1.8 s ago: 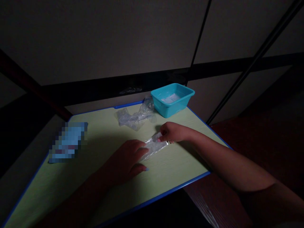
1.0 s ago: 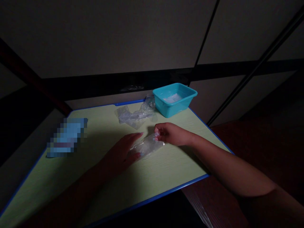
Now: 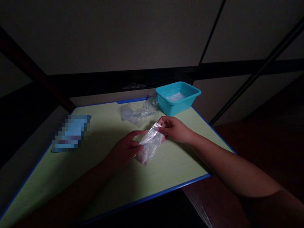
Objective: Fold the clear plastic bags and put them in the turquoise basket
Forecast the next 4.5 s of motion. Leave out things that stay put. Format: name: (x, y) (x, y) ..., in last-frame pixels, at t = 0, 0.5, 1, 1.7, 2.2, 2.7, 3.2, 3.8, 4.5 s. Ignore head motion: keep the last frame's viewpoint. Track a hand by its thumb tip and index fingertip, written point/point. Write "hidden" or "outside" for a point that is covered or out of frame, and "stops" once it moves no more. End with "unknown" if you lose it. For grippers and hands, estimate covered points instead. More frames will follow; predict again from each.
folded clear plastic bag: (151, 144) (152, 146) (153, 147) (153, 146) (153, 145) (152, 146) (150, 148) (146, 152) (149, 153)
left hand: (146, 147)/(147, 134) (147, 155)/(149, 145) (152, 171)/(156, 152) (154, 169)/(156, 151) (153, 168)/(155, 151) (153, 170)/(155, 151) (148, 155)/(149, 150) (137, 130)/(140, 138) (139, 135)/(143, 147)
right hand: (154, 129)/(159, 128) (158, 134)/(156, 128) (159, 135)/(155, 126) (158, 136)/(157, 130) (158, 138)/(158, 136) (154, 139)/(157, 137) (151, 140)/(153, 139) (147, 153)/(145, 147) (150, 148)/(148, 147)

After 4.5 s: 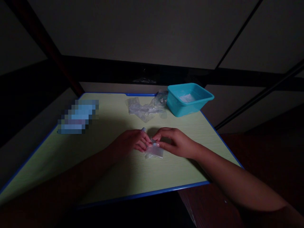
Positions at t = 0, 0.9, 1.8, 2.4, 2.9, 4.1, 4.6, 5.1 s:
folded clear plastic bag: (154, 149) (158, 141) (156, 142) (152, 146) stops
left hand: (148, 130)/(149, 143) (157, 165)/(161, 149) (154, 154)/(156, 150) (149, 133)/(150, 145) (148, 136)/(149, 147) (152, 166)/(152, 161) (155, 174)/(154, 161) (148, 153)/(149, 147)
right hand: (156, 145)/(154, 143) (162, 135)/(166, 140) (158, 143)/(158, 142) (152, 153)/(149, 131) (162, 171)/(150, 137) (163, 176)/(147, 143) (156, 152)/(147, 136) (162, 134)/(163, 135)

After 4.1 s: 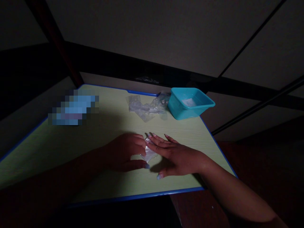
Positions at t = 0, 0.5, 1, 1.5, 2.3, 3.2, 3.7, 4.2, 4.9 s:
left hand: (150, 168)/(149, 162) (152, 176)/(151, 161) (145, 153)/(147, 147) (148, 156)/(147, 152) (147, 151)/(150, 137) (135, 121)/(141, 119) (138, 127)/(145, 123) (153, 177)/(168, 146) (155, 177)/(167, 149)
right hand: (158, 178)/(145, 143) (153, 152)/(145, 136) (161, 135)/(162, 137) (157, 141)/(161, 143) (152, 146)/(156, 141) (143, 169)/(134, 145) (144, 173)/(133, 149) (144, 176)/(133, 151) (142, 177)/(132, 153)

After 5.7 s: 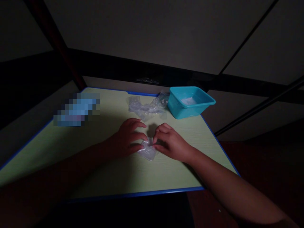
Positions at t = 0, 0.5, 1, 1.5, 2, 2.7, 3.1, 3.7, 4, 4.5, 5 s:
left hand: (145, 146)/(146, 141) (142, 155)/(146, 140) (143, 153)/(148, 133) (139, 141)/(148, 125) (139, 143)/(148, 125) (138, 144)/(150, 126) (137, 144)/(149, 125) (142, 144)/(149, 127) (145, 144)/(148, 131) (143, 145)/(148, 132) (135, 136)/(146, 127)
right hand: (152, 146)/(153, 144) (151, 159)/(152, 143) (149, 157)/(149, 147) (149, 180)/(137, 152) (147, 175)/(137, 143) (148, 184)/(136, 145) (148, 180)/(137, 147) (151, 154)/(140, 139) (147, 158)/(140, 141) (146, 168)/(139, 139) (149, 179)/(137, 147)

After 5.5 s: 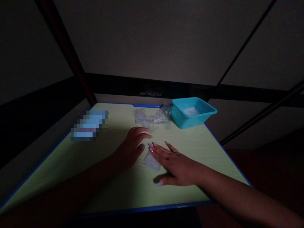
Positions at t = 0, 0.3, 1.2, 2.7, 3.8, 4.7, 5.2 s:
folded clear plastic bag: (152, 160) (152, 160) (154, 160) (154, 159) (156, 151) (158, 145) (193, 106)
left hand: (144, 148)/(152, 139) (149, 149)/(153, 145) (155, 178)/(152, 166) (149, 148)/(150, 144) (151, 148)/(150, 148) (150, 145)/(147, 148) (145, 146)/(148, 149)
right hand: (158, 188)/(149, 151) (159, 189)/(149, 152) (160, 166)/(154, 155) (157, 159)/(163, 151) unknown

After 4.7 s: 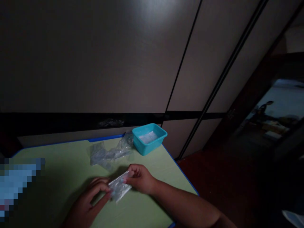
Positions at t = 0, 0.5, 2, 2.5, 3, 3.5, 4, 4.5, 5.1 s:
folded clear plastic bag: (120, 186) (152, 132) (152, 136) (152, 136) (153, 135) (130, 154) (112, 183) (109, 184) (108, 182)
left hand: (112, 190)/(108, 195) (105, 195)/(109, 197) (98, 196)/(107, 187) (98, 196)/(108, 186) (101, 194)/(110, 186) (107, 207)/(113, 184) (102, 195)/(104, 170) (102, 184)/(108, 178) (104, 182)/(109, 186)
right hand: (124, 184)/(131, 177) (154, 128)/(155, 123) (152, 132)/(150, 131) (157, 136)/(152, 132) (156, 132)/(154, 127) (129, 154)/(130, 139) (112, 182)/(112, 160) (109, 182)/(108, 164) (112, 181)/(117, 176)

